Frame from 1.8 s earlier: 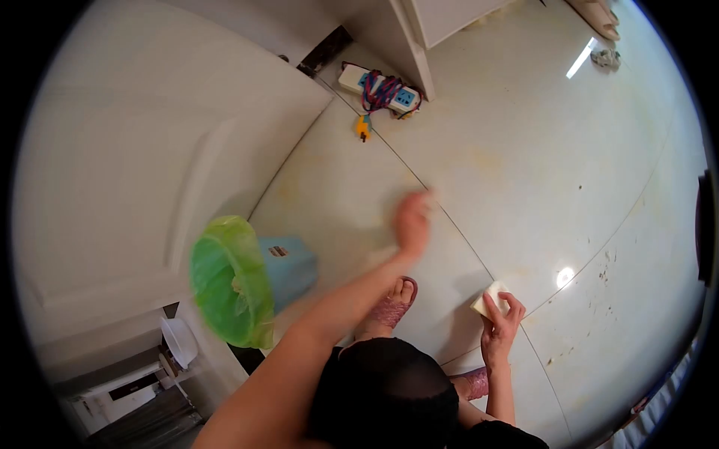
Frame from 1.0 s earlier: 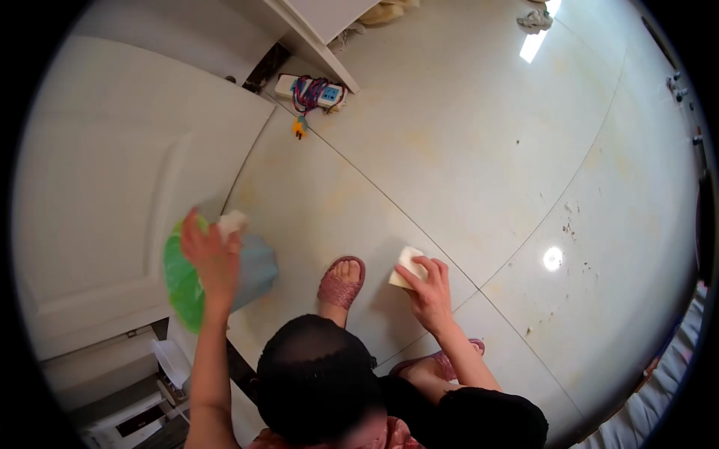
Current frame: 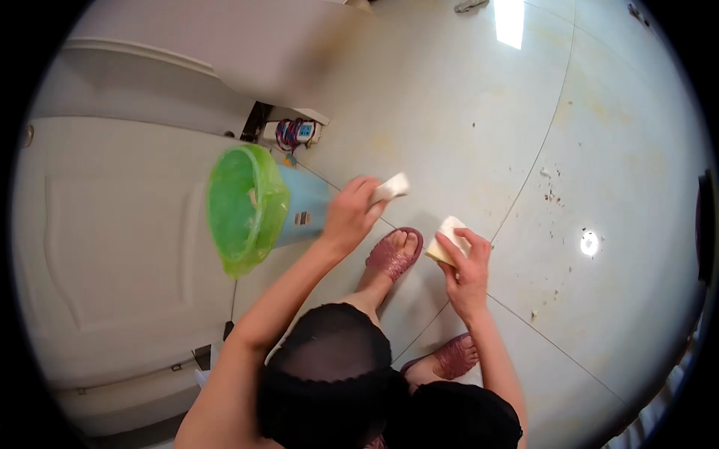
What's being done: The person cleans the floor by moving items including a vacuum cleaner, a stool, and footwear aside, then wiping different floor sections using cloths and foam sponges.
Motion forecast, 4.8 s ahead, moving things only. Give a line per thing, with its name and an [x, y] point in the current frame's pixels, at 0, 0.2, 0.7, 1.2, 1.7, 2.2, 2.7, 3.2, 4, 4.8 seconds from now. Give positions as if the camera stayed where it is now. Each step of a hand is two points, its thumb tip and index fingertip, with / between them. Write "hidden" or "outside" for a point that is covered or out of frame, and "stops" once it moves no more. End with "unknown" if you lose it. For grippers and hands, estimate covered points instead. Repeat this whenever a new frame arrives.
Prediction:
stained white foam sponge: [391, 187] [422, 133] [326, 84] [408, 97] [367, 135] [340, 86] [367, 59] [477, 104] [448, 87] [451, 119]
white and yellow foam sponge: [447, 240] [489, 246] [480, 211] [422, 205] [451, 155] [354, 209] [383, 213] [385, 229] [425, 231] [426, 284]
crumpled white tissue: hidden hidden [312, 73] [390, 72] [472, 102] [359, 163] [380, 156] [387, 152] [480, 171] [507, 164]
left hand: [381, 201]/[374, 188] [414, 137]/[404, 134] [322, 80]/[308, 84] [401, 102]/[396, 94] [364, 130]/[362, 131] [346, 86]/[340, 84] [368, 70]/[362, 62] [461, 108]/[469, 93] [450, 98]/[445, 94] [453, 114]/[449, 115]
right hand: [446, 264]/[442, 238] [488, 270]/[482, 241] [482, 226]/[468, 197] [425, 216]/[412, 190] [446, 169]/[456, 135] [356, 214]/[357, 189] [377, 222]/[383, 191] [378, 240]/[387, 210] [432, 251]/[430, 215] [508, 189]/[502, 178]

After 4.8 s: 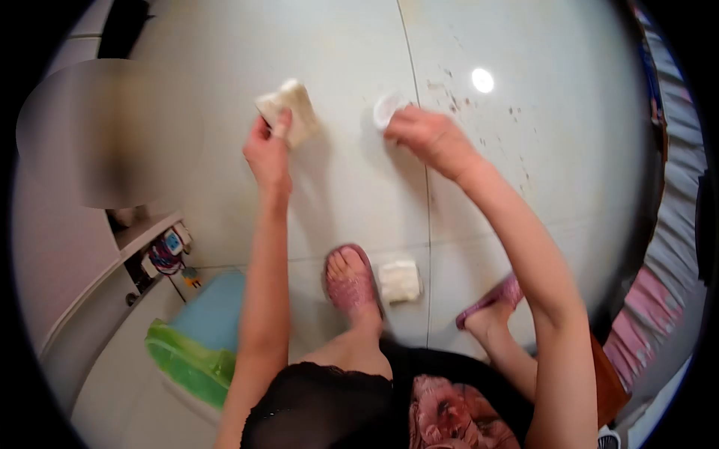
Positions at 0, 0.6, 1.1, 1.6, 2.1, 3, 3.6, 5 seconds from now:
stained white foam sponge: [288, 111] [348, 108] [341, 107] [349, 110] stops
crumpled white tissue: [390, 112] [526, 234] [545, 199] [518, 132] [573, 148] [490, 90] [460, 72] [482, 60]
left hand: [286, 105]/[282, 107] [346, 117]/[348, 93] [340, 116]/[339, 94] [345, 123]/[347, 96] [346, 125]/[351, 96] [346, 125]/[351, 96] [347, 126]/[350, 96] [339, 132]/[346, 103]
right hand: [410, 139]/[396, 133] [526, 233]/[531, 232] [541, 196]/[548, 192] [522, 138]/[529, 131] [571, 153]/[577, 142] [500, 100]/[497, 83] [472, 76]/[464, 60] [488, 64]/[473, 47]

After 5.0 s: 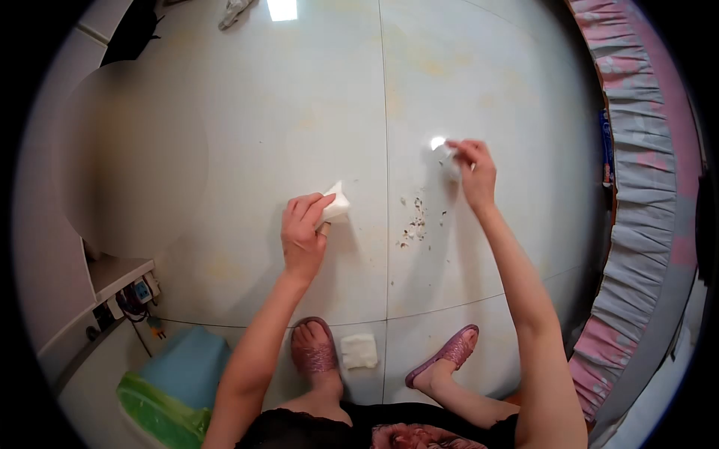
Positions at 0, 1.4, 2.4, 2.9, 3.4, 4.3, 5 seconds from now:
stained white foam sponge: [333, 205] [333, 225] [346, 220] [344, 212] [345, 211] [348, 215] [349, 220]
crumpled white tissue: [452, 164] [427, 249] [432, 235] [407, 226] [395, 235] [479, 261] [497, 251]
left hand: [319, 223]/[329, 199] [413, 252]/[408, 234] [353, 243]/[358, 214] [338, 226]/[345, 208] [339, 228]/[344, 209] [341, 228]/[350, 208] [335, 236]/[351, 210]
right hand: [455, 167]/[446, 151] [445, 241]/[438, 239] [428, 242]/[446, 228] [419, 226]/[415, 215] [390, 239]/[398, 223] [478, 254]/[480, 249] [496, 253]/[501, 245]

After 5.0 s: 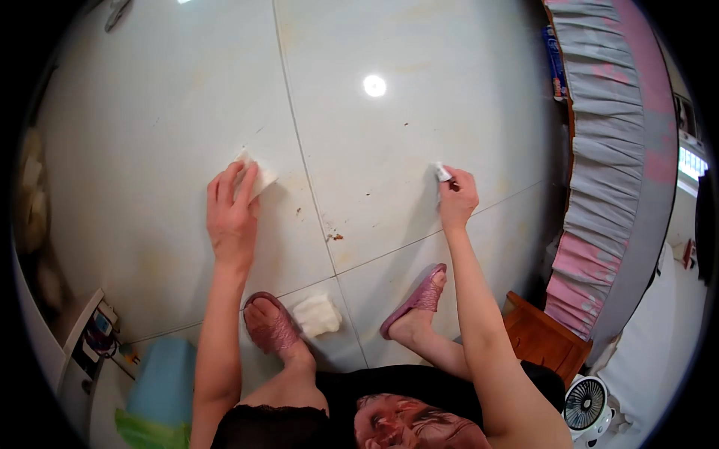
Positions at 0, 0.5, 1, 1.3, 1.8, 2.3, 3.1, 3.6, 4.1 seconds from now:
stained white foam sponge: [256, 176] [253, 183] [239, 182] stops
white and yellow foam sponge: [317, 315] [317, 315] [317, 315] [311, 306] [235, 242] [224, 192] [216, 222] [212, 198] [208, 230]
crumpled white tissue: [444, 175] [339, 212] [385, 270] [340, 228] [298, 164] [304, 220] [309, 240] [287, 145] [319, 251]
left hand: [247, 199]/[252, 165] [254, 198]/[258, 163] [343, 338]/[347, 333] [332, 328]/[333, 323] [262, 249]/[271, 233] [241, 208]/[242, 176] [241, 259]/[231, 231] [226, 214]/[227, 186] [217, 283]/[186, 254]
right hand: [442, 177]/[447, 167] [356, 219]/[355, 204] [387, 270]/[394, 263] [354, 227]/[356, 216] [312, 168]/[299, 158] [322, 219]/[304, 214] [325, 238]/[312, 238] [292, 159]/[288, 151] [333, 247]/[322, 244]

